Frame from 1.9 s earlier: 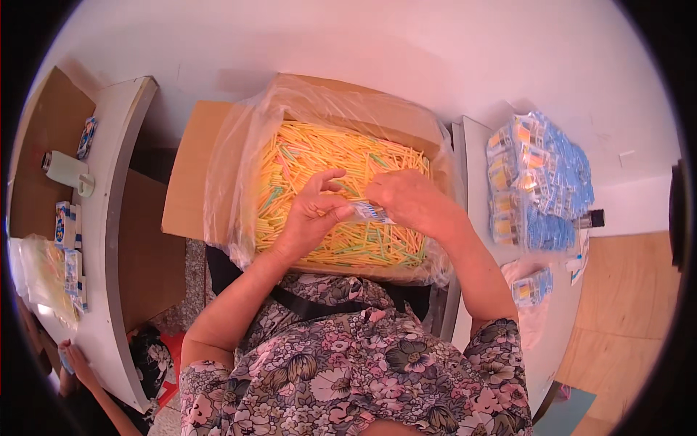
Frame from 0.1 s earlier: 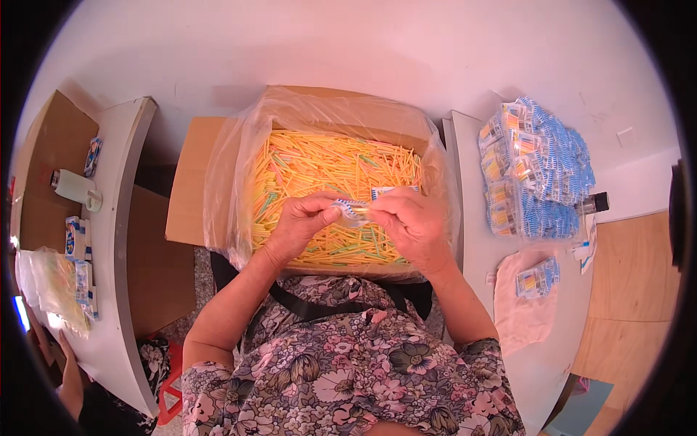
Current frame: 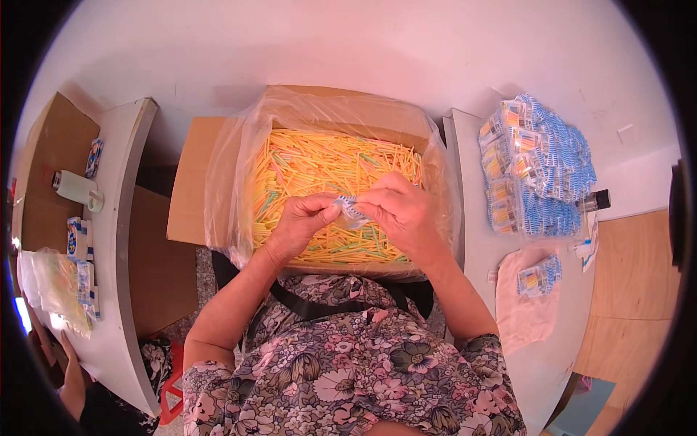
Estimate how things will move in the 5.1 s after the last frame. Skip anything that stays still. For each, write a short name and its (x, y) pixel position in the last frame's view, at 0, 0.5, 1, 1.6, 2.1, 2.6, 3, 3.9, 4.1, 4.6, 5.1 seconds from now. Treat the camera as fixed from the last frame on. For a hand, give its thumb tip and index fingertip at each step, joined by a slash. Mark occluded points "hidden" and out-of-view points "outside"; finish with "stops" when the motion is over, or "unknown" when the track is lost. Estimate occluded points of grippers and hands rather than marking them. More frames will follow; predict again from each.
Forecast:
blue-striped plastic packet: (351, 211) (434, 207) (535, 279) stops
blue-striped plastic packet: (391, 190) (391, 190) (391, 190) (426, 199) (355, 225) (275, 233) (276, 235) (265, 218) (279, 226) (321, 221) (332, 198)
bunch of yellow plastic sticks: hidden hidden hidden hidden hidden hidden hidden (265, 195) (284, 193) (339, 188) (366, 236)
left hand: (338, 209)/(347, 208) (326, 210)/(331, 216) (384, 202)/(382, 183) (383, 182)/(384, 174) (338, 236)/(342, 229) (289, 243)/(295, 238) (293, 241)/(296, 238) (272, 223)/(278, 213) (294, 226)/(300, 215) (335, 223)/(341, 214) (330, 208)/(341, 204)
right hand: (363, 207)/(367, 196) (423, 236)/(423, 221) (540, 283)/(552, 275) (496, 248)/(505, 238) (359, 201)/(363, 200) (267, 202)/(263, 199) (271, 201)/(269, 195) (289, 191)/(290, 188) (301, 204)/(297, 200) (318, 191)/(326, 182) (358, 242)/(367, 240)

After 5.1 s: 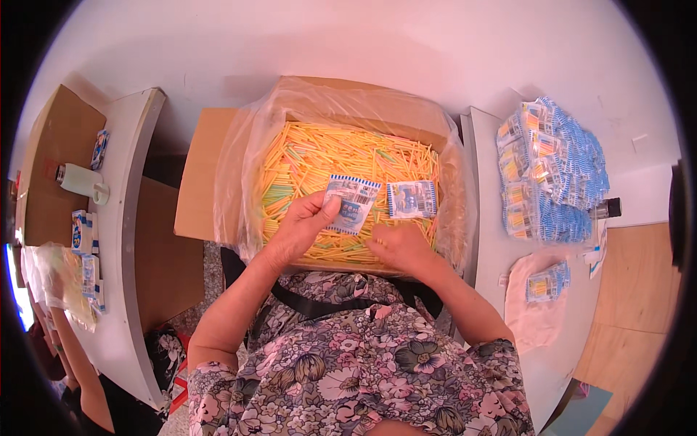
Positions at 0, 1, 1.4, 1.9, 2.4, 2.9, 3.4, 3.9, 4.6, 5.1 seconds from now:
blue-striped plastic packet: (350, 204) (359, 202) (380, 209) (384, 205) (544, 285) (542, 286) (537, 285) hidden hidden hidden
stack of filled blue-striped packets: (548, 282) (548, 282) (548, 282) (548, 282) (548, 282) (552, 283) (547, 283) (547, 289) (541, 288) (539, 296)
bunch of yellow plastic sticks: (378, 234) (410, 224) (390, 193) hidden hidden hidden hidden hidden hidden hidden
left hand: (343, 207)/(354, 202) (346, 206)/(350, 204) (358, 211)/(364, 207) (357, 210)/(361, 211) (405, 247)/(411, 241) (523, 293)/(548, 264) (522, 293)/(555, 251) (524, 294)/(547, 265) (521, 301)/(550, 269) (515, 303)/(549, 271)
right hand: (370, 241)/(379, 238) (393, 209)/(400, 216) (374, 172)/(387, 182) (380, 208)/(388, 193) (547, 285)/(551, 278) (565, 279)/(570, 278) (559, 277)/(558, 277) (542, 309)/(557, 291) (515, 303)/(553, 281) (525, 304)/(550, 283)

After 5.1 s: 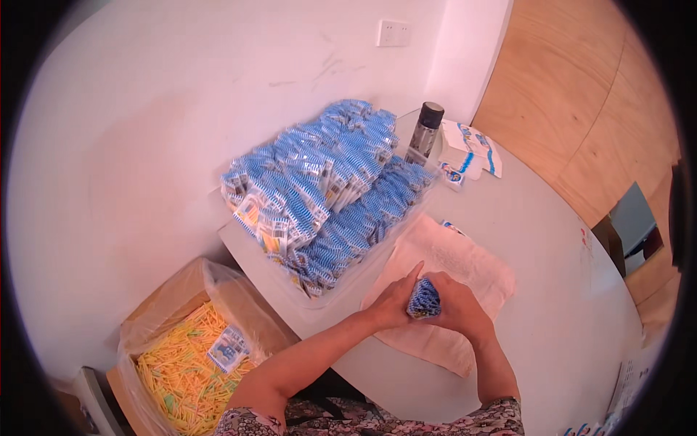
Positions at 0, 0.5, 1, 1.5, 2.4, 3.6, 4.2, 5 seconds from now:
stack of filled blue-striped packets: (424, 299) (427, 290) (322, 248) (272, 214) (261, 202) (242, 197) hidden hidden
left hand: (420, 317)/(419, 259) (405, 329)/(411, 299) (269, 219)/(233, 159) (268, 198)/(245, 150) (257, 219)/(248, 154) (249, 208)/(230, 171) (260, 196)/(244, 174) (258, 196)/(243, 172)
right hand: (419, 318)/(425, 272) (420, 305)/(426, 279) (332, 254)/(334, 220) (270, 208)/(288, 189) (256, 225)/(276, 183) (264, 227)/(269, 185) (280, 202)/(304, 161) (353, 148)/(362, 150)

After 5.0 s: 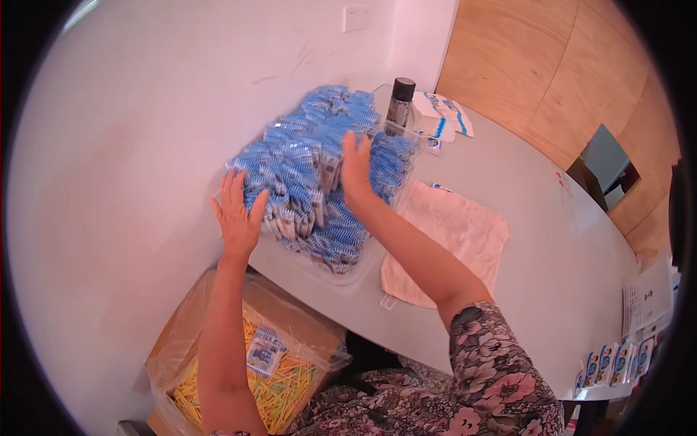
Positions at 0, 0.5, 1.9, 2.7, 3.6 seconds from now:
left hand: (267, 194)/(245, 173) (255, 252)/(208, 209) unknown
right hand: (352, 132)/(356, 132) (356, 169)/(370, 153) (308, 355)/(303, 352) (328, 362)/(310, 359) (300, 360)/(294, 356)

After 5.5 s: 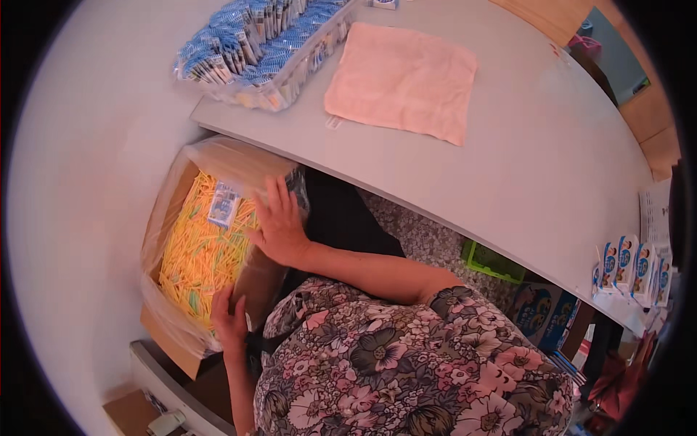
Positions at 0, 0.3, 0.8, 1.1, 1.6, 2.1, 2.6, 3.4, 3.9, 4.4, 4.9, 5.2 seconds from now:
stack of empty blue-striped packets: (224, 205) (224, 205) (224, 205) (224, 205) (224, 205) (224, 205) (224, 205) (237, 199) (214, 196) (216, 192) (203, 205) (203, 205)
blue-striped plastic packet: hidden hidden hidden hidden hidden hidden hidden hidden hidden (217, 191) (198, 201) (140, 277)
left hand: (241, 300)/(231, 287) (239, 306)/(230, 295) (224, 292)/(223, 287) (220, 288)/(222, 285) (234, 288)/(232, 284) (247, 302)/(240, 294) (245, 305)/(243, 296) (244, 212)/(228, 207) (217, 202)/(208, 195) (207, 197)/(206, 194) (186, 210)/(190, 209) (135, 283)/(141, 276)
right hand: (252, 228)/(259, 193) (246, 258)/(244, 227) (241, 251)/(241, 224) (242, 250)/(244, 224) (267, 249)/(255, 229) (275, 249)/(263, 228) (281, 246)/(276, 224) (279, 239)/(272, 222) (281, 238)/(271, 222) (283, 238)/(274, 220) (266, 225)/(248, 206) (209, 266)/(203, 261)

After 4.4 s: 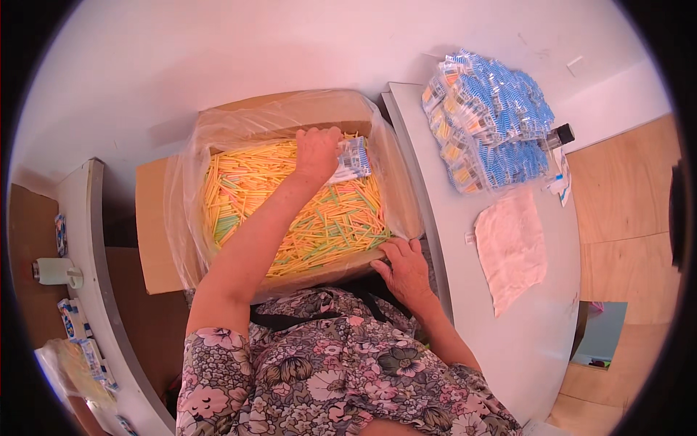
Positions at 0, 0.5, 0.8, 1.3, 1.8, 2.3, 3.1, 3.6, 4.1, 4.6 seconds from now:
blue-striped plastic packet: (350, 158) (342, 154) (214, 143) (195, 170) (190, 168) (285, 237) (289, 277) (274, 270) (294, 251) (318, 239)
bunch of yellow plastic sticks: hidden hidden hidden hidden (238, 187) (273, 204) (272, 242) (251, 243) (270, 218) (343, 202)
left hand: (337, 150)/(338, 146) (323, 146)/(326, 149) (200, 141)/(215, 142) (182, 167)/(196, 162) (179, 165)/(193, 162) (270, 230)/(270, 228) (281, 264)/(280, 262) (261, 263)/(263, 259) (280, 244)/(282, 240) (307, 230)/(307, 230)
right hand: (376, 265)/(384, 247) (393, 257)/(399, 232) (304, 225)/(301, 212) (233, 205)/(233, 204) (251, 206)/(252, 203) (289, 210)/(293, 202) (251, 198)/(259, 194) (248, 189)/(255, 191) (284, 218)/(290, 210) (331, 188)/(340, 192)

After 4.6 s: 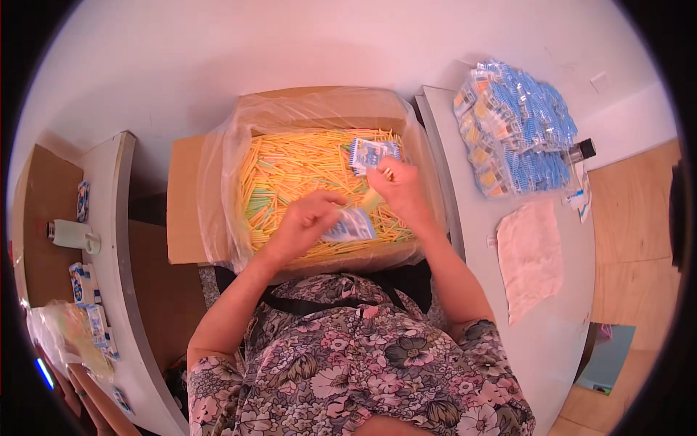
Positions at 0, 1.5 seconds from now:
blue-striped plastic packet: (350, 226) (345, 208)

